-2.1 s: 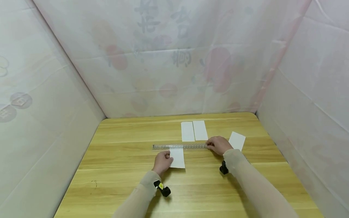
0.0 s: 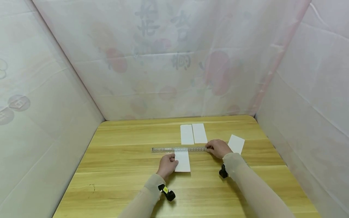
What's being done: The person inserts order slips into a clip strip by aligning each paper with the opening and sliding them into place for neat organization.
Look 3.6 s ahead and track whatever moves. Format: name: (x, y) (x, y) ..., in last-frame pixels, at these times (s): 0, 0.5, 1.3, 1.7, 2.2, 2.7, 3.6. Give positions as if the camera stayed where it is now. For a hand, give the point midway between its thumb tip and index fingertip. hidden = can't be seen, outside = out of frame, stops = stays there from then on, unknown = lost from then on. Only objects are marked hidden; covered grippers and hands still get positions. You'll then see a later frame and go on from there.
white paper order slip: (182, 160) (184, 160) (186, 161) (187, 160) (188, 160) (190, 161) (192, 160)
left hand: (182, 159) (183, 159) (185, 159) (186, 159) (188, 159) (189, 159) (192, 159)

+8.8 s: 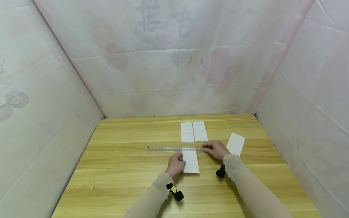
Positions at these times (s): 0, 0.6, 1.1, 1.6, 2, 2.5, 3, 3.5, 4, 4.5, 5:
left hand: (188, 159) (190, 159) (192, 160) (191, 159) (192, 159) (193, 159) (194, 159) (195, 158) (196, 158) (196, 161) (196, 161)

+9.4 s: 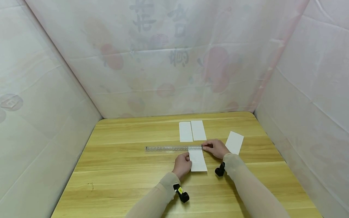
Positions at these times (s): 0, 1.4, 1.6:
left hand: (195, 158) (194, 156) (181, 149)

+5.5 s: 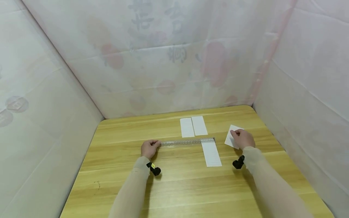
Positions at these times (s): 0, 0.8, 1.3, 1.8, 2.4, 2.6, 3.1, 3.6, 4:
white paper order slip: (234, 137) (234, 137) (234, 137) (234, 137) (233, 135) (234, 136) (238, 139) (237, 139) (225, 133)
right hand: (239, 134) (249, 136) (245, 138) (240, 139) (240, 135) (242, 134) (247, 134) (244, 135) (233, 131)

